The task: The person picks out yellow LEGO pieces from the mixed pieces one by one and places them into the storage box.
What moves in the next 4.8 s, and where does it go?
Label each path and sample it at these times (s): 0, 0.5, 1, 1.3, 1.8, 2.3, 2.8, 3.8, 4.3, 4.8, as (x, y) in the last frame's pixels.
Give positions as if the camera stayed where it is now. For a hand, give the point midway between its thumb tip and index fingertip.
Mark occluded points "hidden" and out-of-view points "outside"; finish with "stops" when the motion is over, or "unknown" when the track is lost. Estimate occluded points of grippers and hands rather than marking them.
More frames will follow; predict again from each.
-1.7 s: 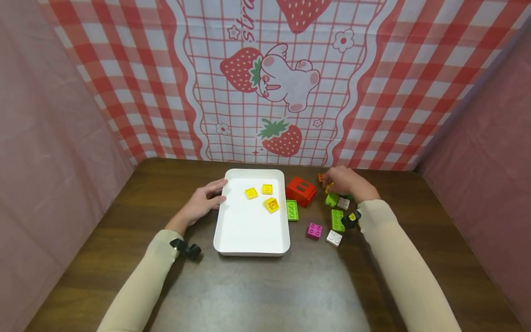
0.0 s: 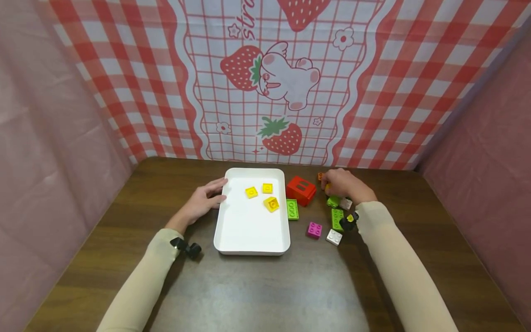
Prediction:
small yellow LEGO brick: (329, 187) (329, 187) (330, 183) (331, 181) (332, 176) (334, 170) (329, 172) (313, 171) (306, 170) (298, 169)
right hand: (329, 190) (330, 190) (331, 187) (332, 184) (334, 180) (335, 174) (331, 175) (314, 175) (307, 174) (299, 175)

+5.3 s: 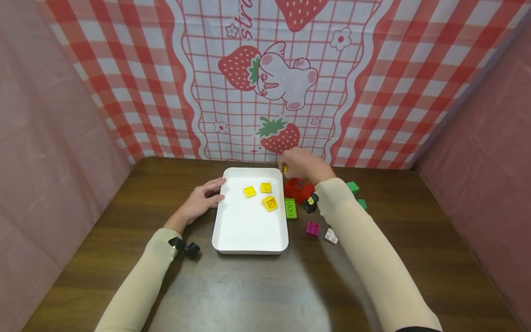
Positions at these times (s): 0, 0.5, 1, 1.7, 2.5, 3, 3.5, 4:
small yellow LEGO brick: (285, 169) (273, 168) (262, 170) (256, 179) (252, 192) (250, 197) stops
right hand: (287, 174) (274, 175) (265, 177) (259, 185) (256, 198) (255, 202) (256, 206) (257, 207)

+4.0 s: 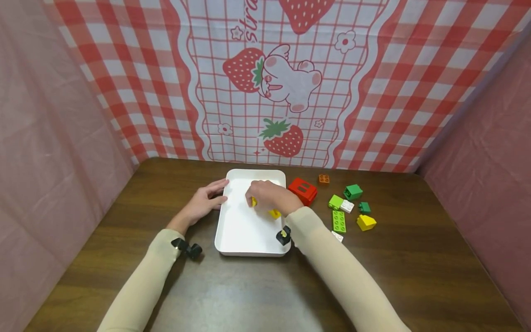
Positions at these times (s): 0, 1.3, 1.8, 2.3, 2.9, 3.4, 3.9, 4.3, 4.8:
right hand: (259, 209) (258, 206) (259, 200) (260, 198) (266, 201) (273, 205) (278, 211) (286, 212) (295, 215)

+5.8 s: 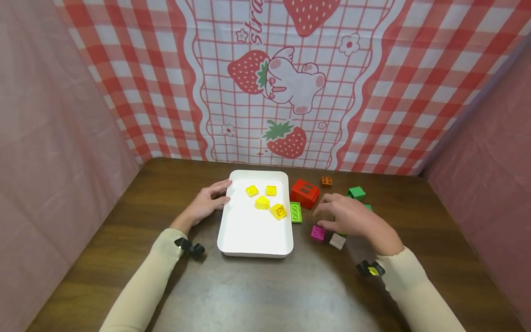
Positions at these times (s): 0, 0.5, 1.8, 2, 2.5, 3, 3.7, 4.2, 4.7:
right hand: (321, 223) (333, 227) (362, 231) stops

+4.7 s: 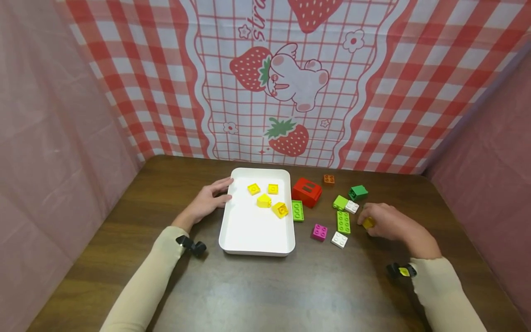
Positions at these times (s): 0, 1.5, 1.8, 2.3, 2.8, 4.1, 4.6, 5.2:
sloped yellow LEGO brick: (368, 222) (365, 208) (363, 207) (359, 204) (354, 201) (339, 196) (333, 194) (322, 192)
right hand: (367, 231) (363, 215) (361, 214) (358, 211) (352, 209) (338, 203) (332, 200) (321, 198)

